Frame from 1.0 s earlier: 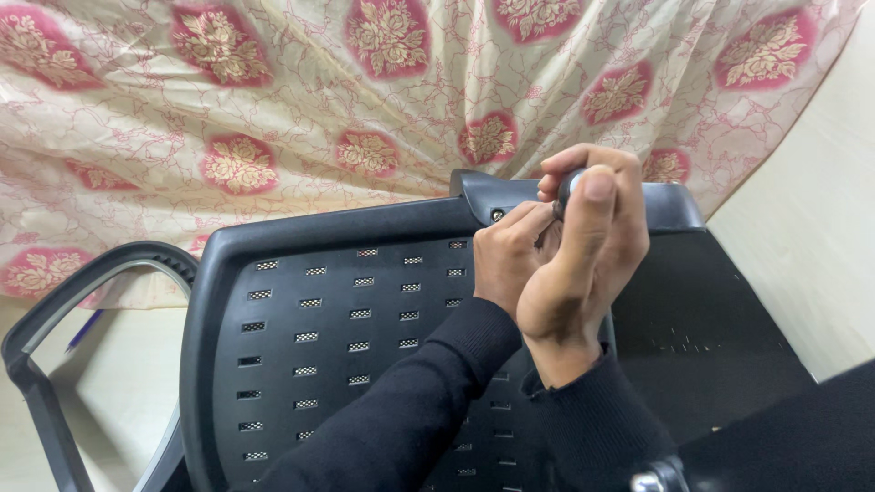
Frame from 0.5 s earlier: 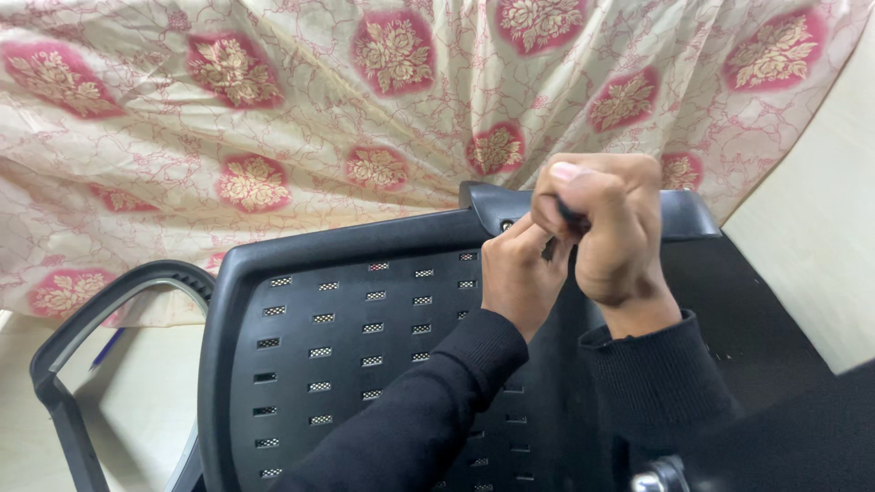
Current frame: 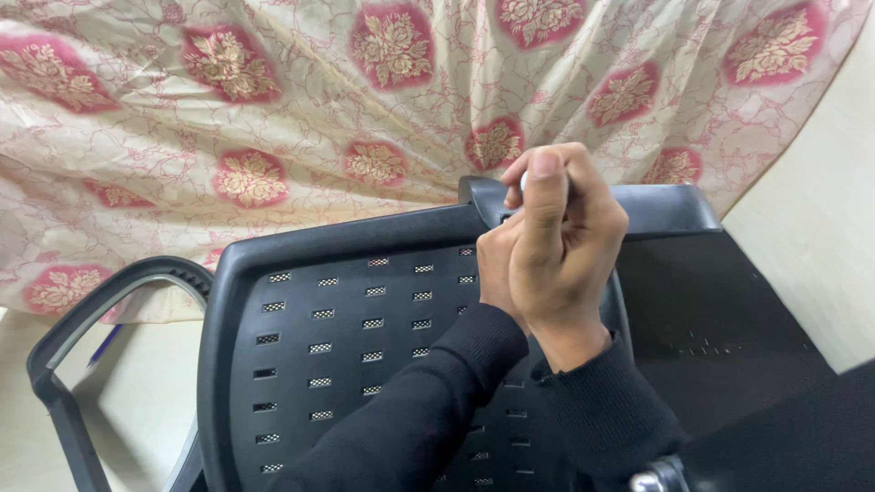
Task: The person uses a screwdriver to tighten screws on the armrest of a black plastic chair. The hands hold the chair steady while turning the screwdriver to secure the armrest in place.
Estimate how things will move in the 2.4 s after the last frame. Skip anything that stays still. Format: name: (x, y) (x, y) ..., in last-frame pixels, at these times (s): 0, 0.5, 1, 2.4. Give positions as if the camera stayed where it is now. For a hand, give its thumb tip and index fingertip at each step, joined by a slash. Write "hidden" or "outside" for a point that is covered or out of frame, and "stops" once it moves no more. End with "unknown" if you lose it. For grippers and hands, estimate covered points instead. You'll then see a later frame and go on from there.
screwdriver with black and silver handle: (526, 189) (501, 234) (590, 178) (533, 195)
left hand: (572, 236)/(560, 231) (553, 236)/(540, 234) (573, 238)/(563, 224) (573, 245)/(560, 233)
right hand: (546, 153)/(518, 185) (484, 197)/(507, 247) (565, 165)/(536, 181) (554, 159)/(529, 209)

